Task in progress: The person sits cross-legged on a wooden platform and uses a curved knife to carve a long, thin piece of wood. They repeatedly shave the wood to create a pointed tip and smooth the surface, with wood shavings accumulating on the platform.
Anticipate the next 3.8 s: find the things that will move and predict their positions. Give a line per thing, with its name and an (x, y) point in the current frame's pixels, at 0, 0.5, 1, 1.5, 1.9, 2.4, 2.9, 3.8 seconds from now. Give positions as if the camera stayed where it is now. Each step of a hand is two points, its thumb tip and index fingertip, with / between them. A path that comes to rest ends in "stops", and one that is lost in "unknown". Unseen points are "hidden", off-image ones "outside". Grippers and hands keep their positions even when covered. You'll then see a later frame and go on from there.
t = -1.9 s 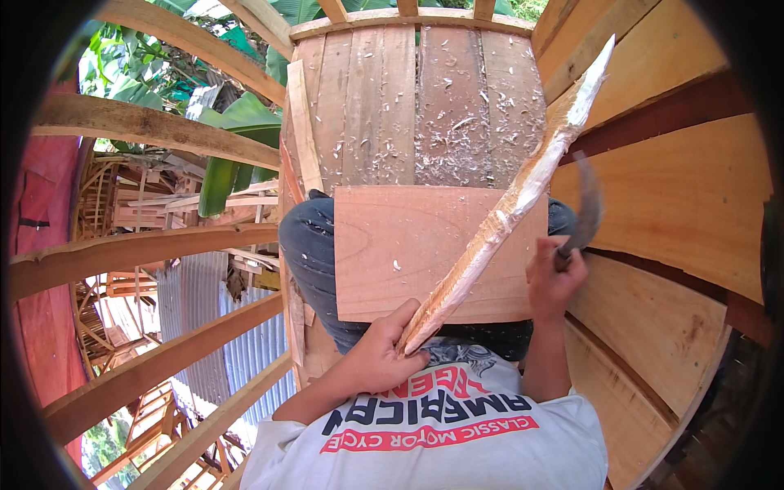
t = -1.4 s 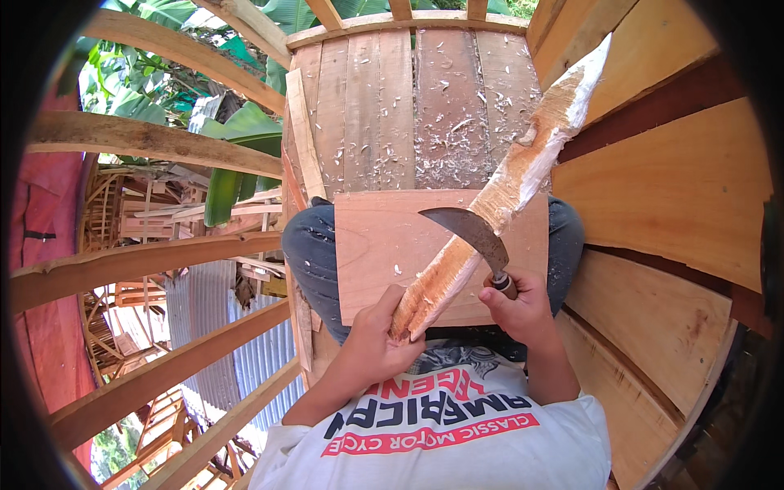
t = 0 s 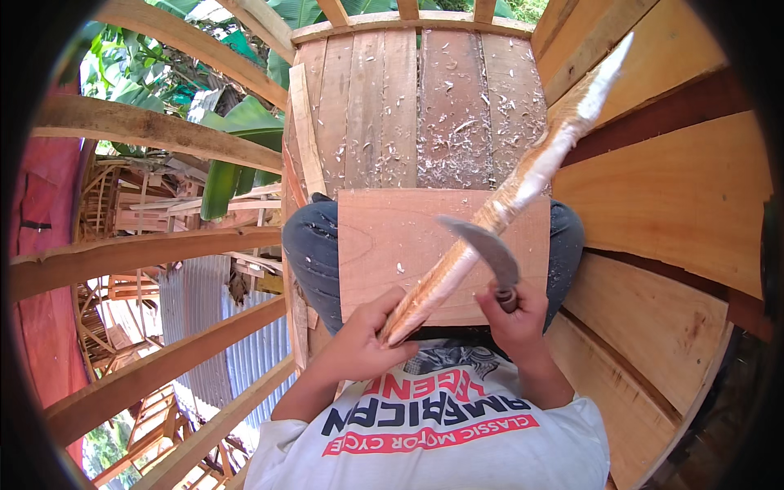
long pointed piece of wood: (507, 202) (479, 172) (505, 191) (500, 198) (499, 155) (497, 162) (492, 186) (487, 181)
curved knife: (497, 257) (525, 224) (553, 213) (552, 222) (518, 220) (485, 231) (512, 221) (476, 258)
left hand: (417, 347)/(412, 319) (410, 302)/(385, 277) (436, 327)/(409, 287) (445, 314)/(456, 311) (417, 293)/(414, 266) (403, 291)/(404, 259) (401, 315)/(399, 285) (414, 302)/(400, 271)
right hand: (492, 279)/(499, 291) (496, 277)/(502, 288) (477, 233)/(505, 246) (484, 243)/(500, 257) (495, 236)/(494, 248) (476, 245)/(491, 246) (501, 231)/(544, 239) (468, 273)/(519, 272)

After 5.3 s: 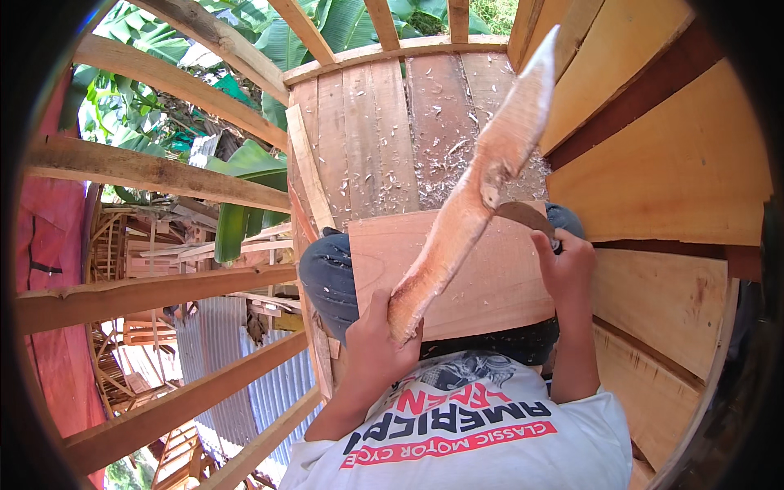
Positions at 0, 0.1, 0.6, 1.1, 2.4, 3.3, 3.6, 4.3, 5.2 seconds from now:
long pointed piece of wood: (475, 196) (520, 215) (419, 169) (402, 183) (465, 177) (486, 183) (520, 193) (518, 183) (520, 203)
curved knife: (532, 219) (560, 229) (571, 207) (549, 236) (572, 251) (520, 221) (520, 224) (511, 242) (525, 236)
left hand: (418, 321)/(400, 296) (424, 330)/(406, 305) (391, 283)/(365, 267) (374, 299)/(350, 266) (437, 308)/(394, 285) (440, 316)/(399, 296) (454, 317)/(429, 300) (453, 327)/(451, 310) (447, 360)/(452, 341)
right hand: (528, 235)/(550, 250) (546, 229)/(567, 250) (560, 214)/(568, 246) (543, 248)/(554, 259) (557, 234)/(547, 242) (515, 239)/(539, 248) (481, 245)/(474, 240) (505, 254)/(522, 252) (513, 246)/(533, 246)

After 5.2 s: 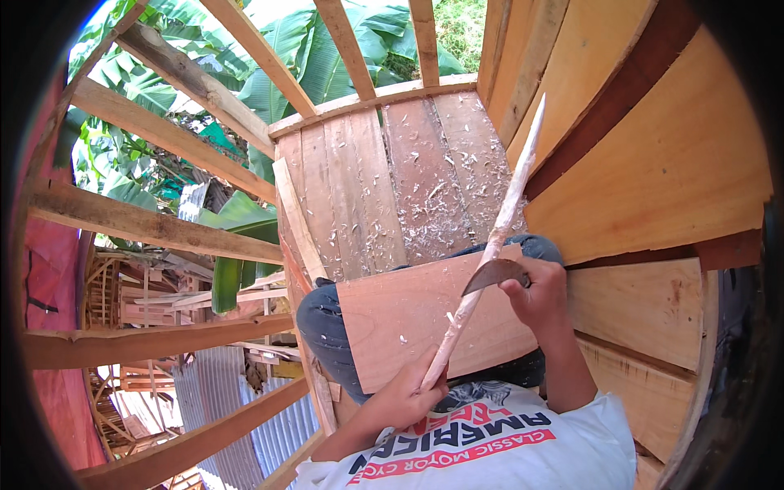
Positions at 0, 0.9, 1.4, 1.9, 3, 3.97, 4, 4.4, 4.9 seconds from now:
long pointed piece of wood: (496, 240) (485, 239) (489, 239) (482, 232) (472, 243) (484, 234) (486, 235) (479, 251) (496, 248)
curved knife: (502, 271) (475, 290) (455, 312) (495, 244) (474, 254) (491, 276) (492, 278) (512, 268) (522, 258)
left hand: (443, 392)/(445, 374) (445, 393)/(447, 374) (452, 388)/(451, 369) (447, 384)/(450, 368) (445, 378)/(444, 362) (451, 360)/(443, 342) (451, 361)/(443, 342) (454, 374)/(451, 352) (453, 371)/(475, 344)
right hand: (491, 282)/(512, 278) (472, 305)/(505, 297) (459, 320)/(497, 305) (481, 264)/(517, 261) (474, 269)/(506, 268) (486, 291)/(500, 296) (485, 290)/(499, 296) (503, 284)/(510, 296) (480, 284)/(477, 289)

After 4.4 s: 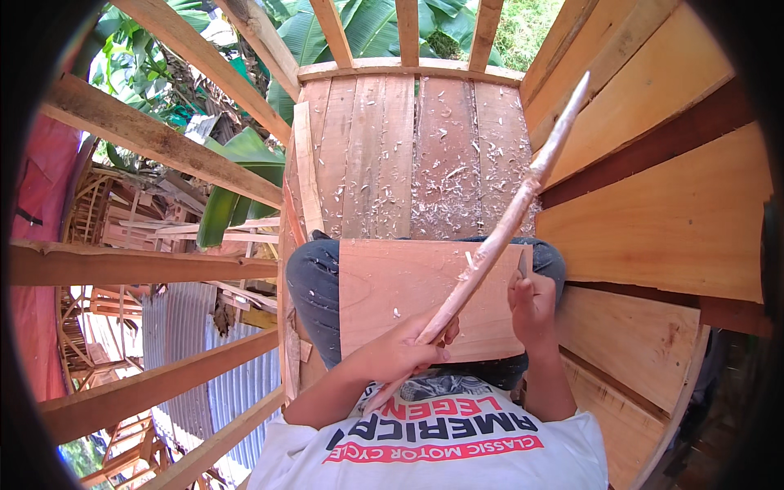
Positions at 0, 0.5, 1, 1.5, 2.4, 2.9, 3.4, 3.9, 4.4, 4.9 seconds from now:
long pointed piece of wood: (497, 241) (516, 243) (512, 237) (509, 232) (506, 229) (517, 256) (502, 235) (491, 238) (488, 243) (504, 242)
curved knife: (523, 267) (539, 259) (480, 306) (477, 302) (482, 302) (587, 241) (481, 304) (498, 290) (488, 276) (468, 317)
left hand: (445, 361)/(445, 337) (447, 357)/(469, 334) (450, 362)/(449, 349) (445, 369)/(449, 359) (437, 364)/(443, 337) (435, 380)/(437, 367) (427, 367)/(430, 341) (422, 365)/(421, 349) (422, 373)/(422, 357) (431, 369)/(431, 344)
right hand: (513, 280)/(513, 294) (494, 274)/(486, 279) (471, 317)/(484, 314) (467, 315)/(503, 306) (471, 316)/(507, 307) (577, 242)/(575, 271) (471, 317)/(507, 308) (490, 300)/(511, 307) (479, 287)/(508, 280) (463, 321)/(491, 315)

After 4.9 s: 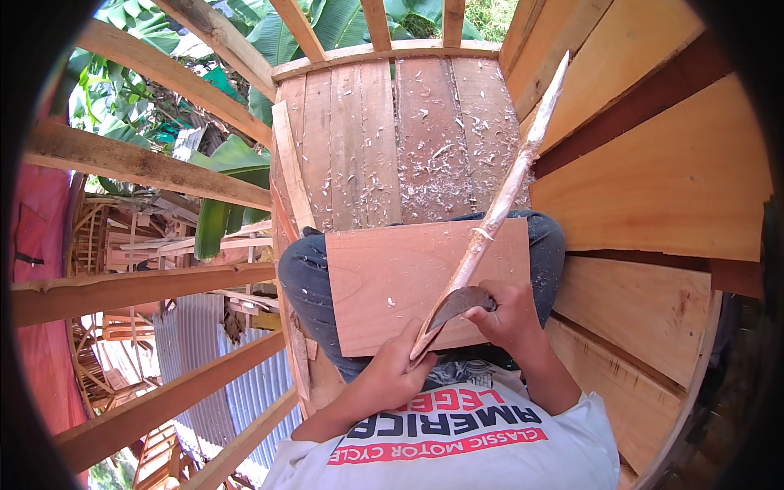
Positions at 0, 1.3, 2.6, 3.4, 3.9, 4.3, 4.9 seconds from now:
long pointed piece of wood: (496, 217) (485, 199) (498, 181) (514, 183) (508, 180) (515, 204) (493, 185)
curved knife: (466, 299) (467, 271) (501, 231) (586, 207) (507, 241) (557, 225) (605, 204)
left hand: (433, 357)/(431, 330) (418, 335)/(402, 314) (427, 323)/(415, 291) (431, 337)/(431, 303) (424, 330)/(419, 300) (431, 343)/(431, 311) (435, 334)/(429, 305)
right hand: (460, 304)/(491, 295) (471, 281)/(503, 278) (509, 269)/(502, 281) (557, 239)/(552, 265) (499, 283)/(508, 304) (531, 268)/(532, 291) (568, 229)/(561, 255)

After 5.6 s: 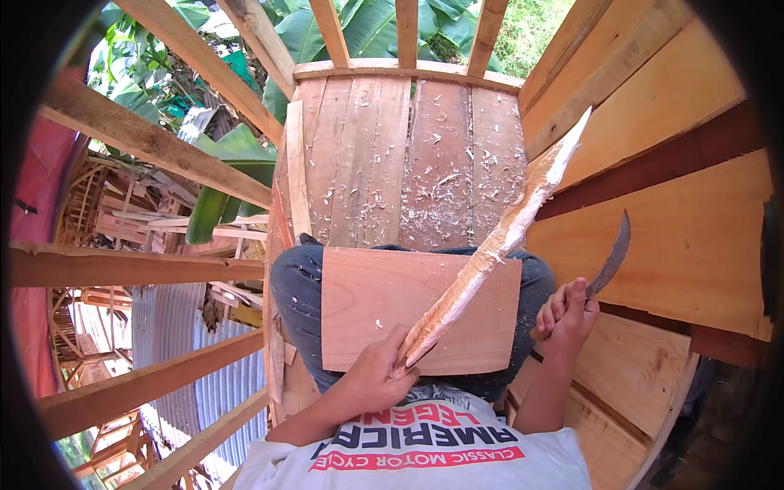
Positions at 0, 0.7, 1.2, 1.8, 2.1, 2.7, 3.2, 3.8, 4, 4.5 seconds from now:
long pointed piece of wood: (501, 243) (499, 226) (521, 236) (513, 233) (537, 296) (523, 261) (516, 244) (521, 246) (525, 245) (497, 225)
curved knife: (612, 262) (611, 262) (505, 283) (497, 286) (629, 271) (586, 266) (497, 293) (496, 287) (502, 284) (543, 289)
left hand: (414, 370)/(417, 339) (417, 370)/(420, 338) (415, 363)/(415, 329) (409, 360)/(409, 330) (422, 398)/(433, 372) (425, 393)/(432, 366) (420, 371)/(420, 344) (414, 367)/(413, 332) (417, 366)/(420, 336) (408, 366)/(408, 334)
right hand: (569, 275)/(558, 289) (568, 276)/(553, 299) (494, 316)/(493, 328) (484, 323)/(482, 338) (589, 276)/(571, 299) (559, 274)/(544, 301) (480, 328)/(478, 342) (484, 326)/(483, 340) (487, 320)/(485, 334) (521, 323)/(520, 346)

